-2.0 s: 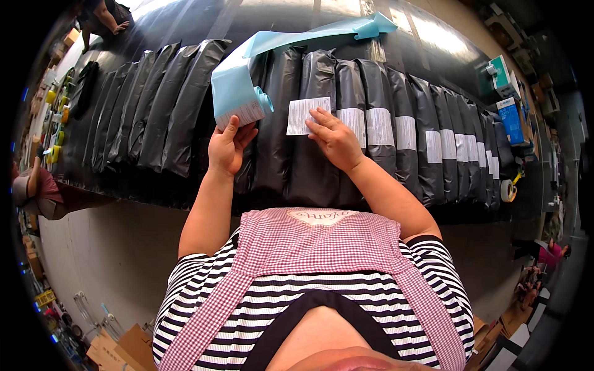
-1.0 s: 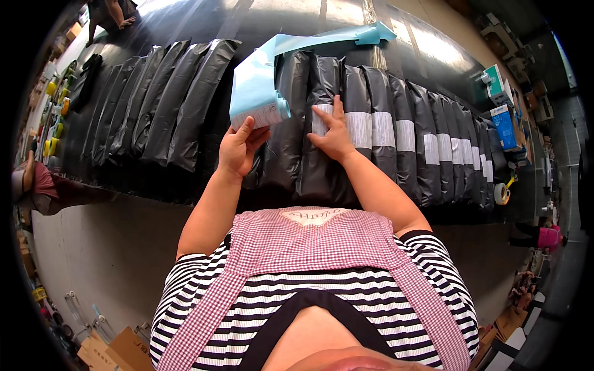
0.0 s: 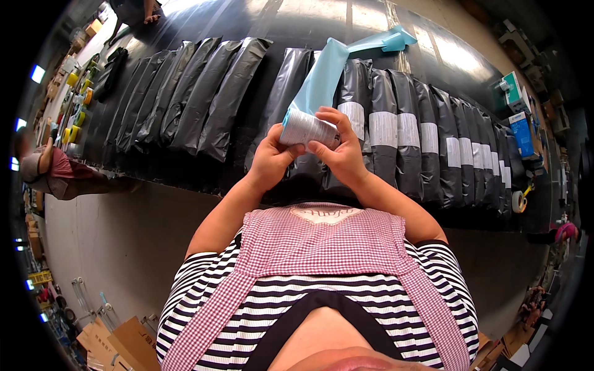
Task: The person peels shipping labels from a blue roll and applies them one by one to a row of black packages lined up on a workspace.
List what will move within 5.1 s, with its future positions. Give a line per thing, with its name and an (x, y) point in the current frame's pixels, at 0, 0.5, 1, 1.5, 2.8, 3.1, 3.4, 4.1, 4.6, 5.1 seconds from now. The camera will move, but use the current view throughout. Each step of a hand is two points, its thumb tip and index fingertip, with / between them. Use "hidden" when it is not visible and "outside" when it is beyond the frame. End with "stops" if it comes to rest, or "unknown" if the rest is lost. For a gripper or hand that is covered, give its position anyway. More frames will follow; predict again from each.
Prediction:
blue roll of shipping labels: (310, 130) (305, 127) (267, 113) (267, 105) (272, 108) (294, 126) (294, 130) (273, 118) (210, 67) (183, 74)
white shipping label: hidden (304, 116) (362, 57) (316, 109) (319, 114) (326, 111) stops
white shipping label: hidden hidden hidden hidden hidden hidden hidden (264, 111) (324, 40) (280, 87)
left hand: (302, 146)/(300, 132) (303, 145)/(303, 139) (257, 114)/(259, 114) (251, 113)/(258, 110) (266, 115)/(266, 112) (292, 143)/(288, 129) (292, 144)/(287, 128) (274, 139)/(275, 128) (201, 76)/(207, 73) (170, 83)/(179, 79)
right hand: (311, 145)/(319, 118) (317, 146)/(315, 128) (373, 63)/(367, 58) (319, 124)/(314, 112) (313, 123)/(310, 100) (313, 138)/(301, 126) (303, 141)/(304, 114) (281, 124)/(284, 114) (336, 43)/(336, 43) (291, 107)/(293, 92)

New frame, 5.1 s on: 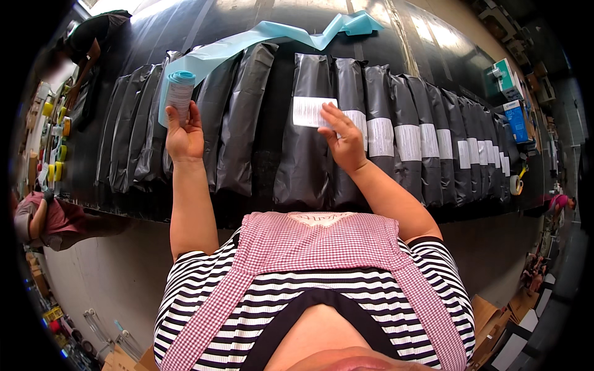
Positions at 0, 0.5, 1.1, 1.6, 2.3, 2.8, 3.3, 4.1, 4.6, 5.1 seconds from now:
blue roll of shipping labels: (180, 95) (197, 99) (220, 104) (259, 142) (234, 160) (222, 153) (190, 99) (196, 105) (194, 130) (175, 138)
white shipping label: (314, 112) (308, 120) (311, 111) (306, 121) stops
white shipping label: hidden hidden hidden hidden (220, 162) (326, 52) (226, 108) (235, 104) (236, 110) (236, 110)
black plastic package: (242, 118) (242, 118) (242, 118) (242, 118) (242, 118) (242, 118) (242, 118) (250, 118) stops
left hand: (166, 109)/(175, 101) (183, 114)/(192, 105) (205, 119)/(215, 109) (238, 135)/(255, 129) (240, 177)/(238, 165) (211, 154)/(212, 148) (175, 108)/(186, 103) (184, 112)/(193, 107) (180, 130)/(197, 123) (176, 154)/(182, 146)
right hand: (320, 129)/(322, 112) (311, 143)/(311, 127) (293, 140)/(292, 118) (282, 167)/(258, 161) (248, 171)/(243, 152) (355, 49)/(345, 50) (240, 124)/(240, 108) (235, 131)/(235, 114) (204, 155)/(185, 144) (182, 159)/(171, 136)

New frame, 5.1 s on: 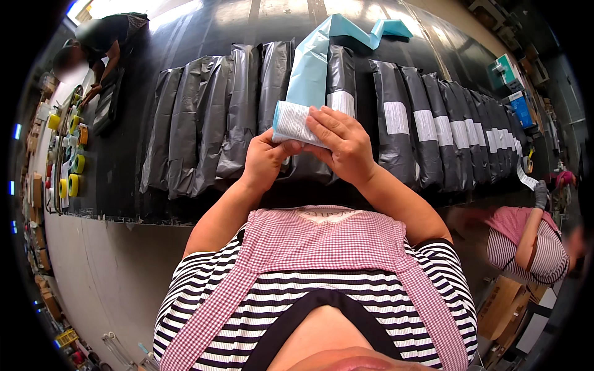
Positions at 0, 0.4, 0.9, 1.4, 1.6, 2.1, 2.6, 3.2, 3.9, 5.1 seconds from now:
blue roll of shipping labels: (301, 124) (286, 127) (194, 71) (212, 82) (215, 85) (244, 109) (267, 127) (256, 125) (208, 103) (220, 106)
white shipping label: (341, 104) (341, 104) (341, 104) (341, 104) (341, 104) (368, 110) stops
white shipping label: (299, 121) (322, 81) (305, 90) (301, 99) (307, 93) (331, 103) stops
white shipping label: hidden hidden hidden hidden hidden hidden hidden (253, 121) (269, 80) (299, 98)
black plastic package: (342, 111) (342, 111) (342, 111) (342, 111) (342, 111) (364, 110) stops
black plastic package: (306, 162) (306, 162) (306, 162) (306, 162) (308, 110) (333, 116) (333, 109) stops
black plastic package: (273, 93) (273, 93) (273, 93) (273, 93) (273, 93) (273, 93) (273, 93) (273, 93) (273, 93) (299, 114)
left hand: (298, 143)/(299, 135) (281, 129)/(280, 127) (180, 86)/(189, 79) (201, 93)/(208, 87) (205, 95)/(212, 89) (227, 116)/(236, 111) (258, 145)/(260, 133) (261, 144)/(260, 135) (197, 111)/(201, 110) (211, 114)/(214, 111)
right hand: (312, 146)/(310, 119) (343, 68)/(334, 76) (310, 108)/(302, 96) (299, 110)/(298, 94) (293, 116)/(293, 92) (323, 120)/(319, 94) (280, 138)/(272, 115) (269, 139)/(265, 122) (275, 96)/(273, 80) (286, 120)/(283, 96)

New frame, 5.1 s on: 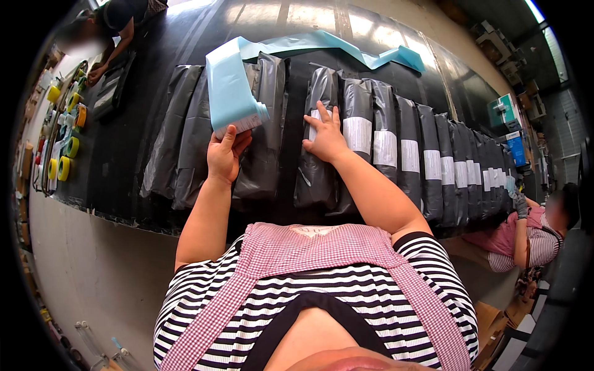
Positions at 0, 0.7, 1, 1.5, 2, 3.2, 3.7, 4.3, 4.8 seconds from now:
blue roll of shipping labels: (241, 119) (277, 153) (282, 162) (265, 154) (206, 120) (212, 122) (213, 123) (231, 140) (226, 140)
white shipping label: hidden hidden hidden (263, 147) (297, 60) (262, 119) (270, 111) (276, 126) (276, 126)
left hand: (232, 126)/(234, 122) (275, 170)/(268, 155) (281, 180)/(276, 165) (264, 175)/(262, 167) (197, 133)/(205, 126) (194, 128)/(205, 121) (199, 128)/(207, 123) (226, 161)/(233, 149) (227, 160)/(229, 155)
right hand: (304, 143)/(304, 118) (291, 169)/(291, 138) (299, 181)/(299, 144) (281, 163)/(278, 152) (310, 83)/(311, 69) (267, 130)/(266, 115) (262, 133)/(258, 114) (238, 161)/(226, 134) (233, 154)/(229, 138)

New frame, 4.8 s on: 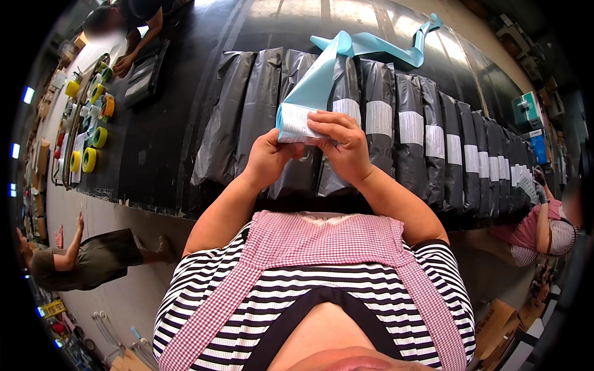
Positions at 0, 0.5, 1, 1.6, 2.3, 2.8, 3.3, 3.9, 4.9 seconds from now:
blue roll of shipping labels: (303, 125) (258, 87) (274, 77) (258, 81) (244, 112) (259, 154) (268, 152) (230, 109) (206, 103)
white shipping label: (300, 120) (371, 41) (302, 106) (298, 113) (309, 106) (313, 114) stops
white shipping label: hidden hidden hidden hidden hidden hidden (263, 141) (334, 57) (246, 113)
black plastic package: (292, 93) (292, 93) (292, 93) (292, 93) (304, 129) (312, 120) stops
left hand: (299, 146)/(301, 141) (255, 99)/(259, 98) (265, 85)/(268, 86) (244, 88)/(252, 86) (225, 115)/(232, 111) (249, 173)/(255, 155) (268, 171)/(267, 157) (223, 118)/(227, 117) (188, 108)/(203, 105)
right hand: (312, 140)/(310, 123) (387, 55)/(375, 52) (306, 126)/(301, 108) (306, 151)/(304, 138) (296, 128)/(295, 112) (268, 174)/(254, 150) (281, 157)/(278, 146) (357, 52)/(346, 54) (251, 133)/(248, 120)

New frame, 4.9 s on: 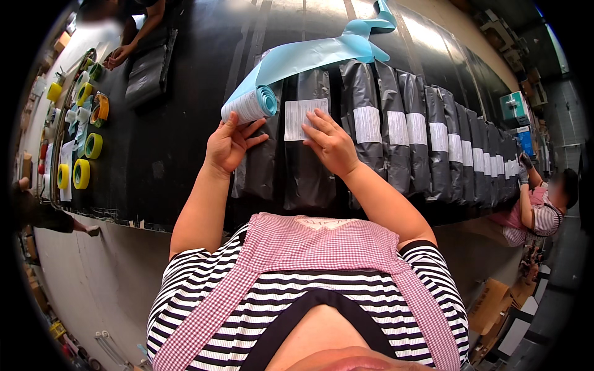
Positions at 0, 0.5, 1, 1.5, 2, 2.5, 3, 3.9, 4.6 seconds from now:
blue roll of shipping labels: (251, 105) (252, 110) (261, 115) (291, 131) (278, 131) (225, 110) (238, 112) (222, 73) (218, 94)
white shipping label: (305, 120) (306, 122) (330, 114) (334, 121) stops
white shipping label: hidden hidden hidden hidden (278, 119) (261, 75) (272, 107) (287, 102) (278, 110)
black plastic package: (309, 142) (309, 142) (333, 136) stops
black plastic package: (259, 158) (259, 158) (259, 158) (259, 158) (259, 158) (261, 135) (284, 139) (280, 128) (280, 128)
left hand: (231, 111)/(243, 106) (235, 115)/(244, 110) (247, 118)/(250, 114) (282, 152)/(287, 135) (271, 150)/(273, 137) (223, 118)/(225, 115) (234, 120)/(244, 116) (212, 81)/(225, 76) (206, 104)/(218, 98)
right hand: (308, 141)/(305, 127) (303, 147)/(304, 139) (320, 142)/(316, 120) (297, 150)/(297, 125) (294, 122)/(293, 119) (279, 94)/(277, 78) (279, 126)/(273, 114) (296, 121)/(292, 106) (285, 127)/(282, 111)

